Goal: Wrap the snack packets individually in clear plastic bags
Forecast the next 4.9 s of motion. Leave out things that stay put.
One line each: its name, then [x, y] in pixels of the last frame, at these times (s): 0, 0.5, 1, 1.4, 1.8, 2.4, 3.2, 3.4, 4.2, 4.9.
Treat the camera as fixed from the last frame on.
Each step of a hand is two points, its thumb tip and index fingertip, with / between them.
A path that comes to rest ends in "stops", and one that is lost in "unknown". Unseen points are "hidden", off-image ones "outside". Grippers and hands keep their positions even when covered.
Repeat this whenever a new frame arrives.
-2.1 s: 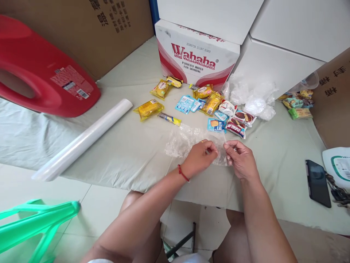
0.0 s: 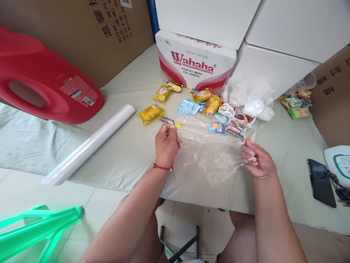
clear plastic wrap: [211, 152] [203, 158] [197, 165] [204, 170] [214, 165] [200, 163] stops
blue snack packet: [185, 107] [185, 107] [185, 107] [185, 107] [185, 107] [185, 107] [183, 108] [185, 97] [195, 145] [187, 145]
right hand: [247, 143]/[244, 143] [232, 145]/[236, 136] [228, 150]/[232, 140] [223, 153]/[225, 142] [236, 146]/[236, 137] [233, 154]/[234, 145] [193, 108]/[182, 103] [195, 108]/[189, 91] [203, 162]/[202, 142] [214, 108]/[211, 101]

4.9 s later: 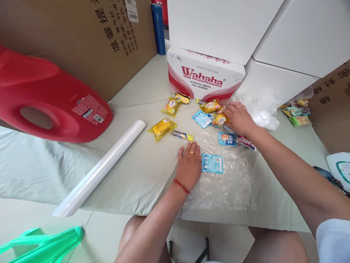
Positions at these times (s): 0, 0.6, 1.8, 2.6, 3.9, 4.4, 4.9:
clear plastic wrap: [221, 177] [221, 177] [219, 179] [215, 178] hidden [225, 169] [229, 168]
yellow cake packet: [220, 118] [213, 162] [215, 164] [212, 163] hidden [215, 162] [213, 162]
left hand: [199, 157]/[200, 147] [196, 151]/[198, 146] [205, 161]/[197, 150] [197, 155]/[196, 142] [174, 144]/[176, 142] [208, 161]/[198, 169] [200, 168]/[196, 175]
right hand: [224, 120]/[221, 114] [212, 169]/[214, 157] [218, 150]/[215, 152] [218, 171]/[207, 168] unknown

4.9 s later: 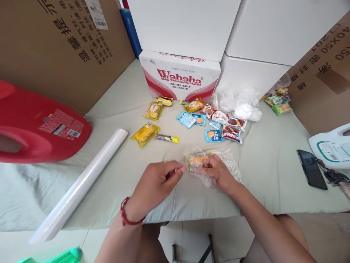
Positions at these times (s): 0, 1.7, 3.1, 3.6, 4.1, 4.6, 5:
clear plastic wrap: [211, 164] [210, 172] [212, 178] [207, 177] [197, 171] [187, 166] [185, 163]
left hand: [182, 169]/[179, 176] [160, 198]/[158, 196] [186, 181]/[200, 180] [184, 182]/[194, 187] [168, 192]/[184, 181] [173, 185]/[172, 188] [161, 176]/[162, 179]
right hand: [200, 171]/[196, 173] [202, 171]/[192, 173] [215, 204]/[209, 189] [218, 172]/[209, 171] [199, 153]/[196, 154] stops

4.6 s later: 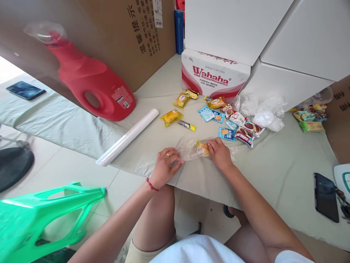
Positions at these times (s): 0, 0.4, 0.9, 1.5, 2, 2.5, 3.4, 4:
clear plastic wrap: [197, 150] [195, 147] [194, 146] [200, 148] [208, 150] [215, 156] [216, 153] [222, 153]
blue snack packet: hidden hidden hidden hidden hidden hidden [214, 151] [223, 154]
yellow cake packet: [203, 149] [202, 148] [202, 148] [201, 149] [207, 151] [210, 153] [212, 150] [214, 147]
left hand: [183, 160]/[181, 163] [177, 149]/[176, 153] [164, 138]/[168, 151] [195, 143]/[190, 148] [203, 154]/[209, 149] [206, 150]/[208, 150] [214, 162]/[218, 163] [227, 155]/[219, 150]
right hand: [209, 144]/[206, 145] [208, 144]/[206, 144] [208, 144]/[205, 145] [209, 144]/[206, 145] [208, 147]/[202, 147] [224, 157]/[224, 158] [222, 158]/[215, 159] [227, 163]/[228, 157]

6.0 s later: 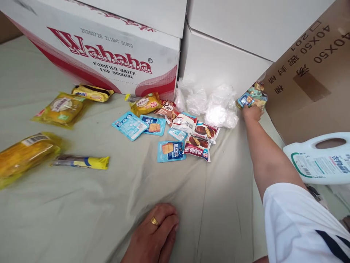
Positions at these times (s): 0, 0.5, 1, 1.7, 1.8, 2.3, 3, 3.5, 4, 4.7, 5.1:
crumpled clear plastic bag: hidden hidden [211, 116] [156, 174] [144, 192] [127, 182] [104, 222] [143, 206] [167, 193] [161, 195] [173, 203]
crumpled clear plastic bag: hidden hidden [220, 115] [195, 151] [192, 161] [198, 155] [217, 118] stops
left hand: [174, 224]/[182, 225] [164, 234]/[179, 229] [136, 227]/[139, 239] [121, 204]/[123, 201] [120, 207]/[126, 204] [120, 189]/[131, 194] [78, 216]/[102, 215] [140, 223]/[148, 188] [171, 207]/[167, 197] [151, 205]/[146, 211] [140, 213]/[128, 217]

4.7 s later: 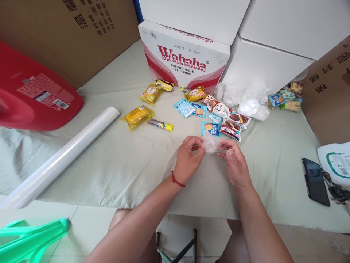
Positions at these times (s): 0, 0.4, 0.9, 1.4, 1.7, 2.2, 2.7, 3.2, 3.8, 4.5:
crumpled clear plastic bag: [211, 145] [217, 151] [217, 152] [210, 147] [206, 147] [202, 150] [203, 155] [212, 146] [210, 152] [213, 147]
left hand: [205, 149]/[202, 151] [202, 148]/[194, 150] [205, 154]/[203, 142] [202, 144]/[203, 142] [202, 144]/[200, 142] [200, 142]/[200, 143] unknown
right hand: [227, 148]/[221, 144] [234, 145]/[235, 150] [237, 144]/[235, 150] [236, 145]/[236, 146] [213, 157]/[216, 148] [208, 159]/[210, 150] [219, 152]/[218, 156] [225, 147]/[224, 151] [224, 151]/[222, 150] [227, 148]/[228, 151]

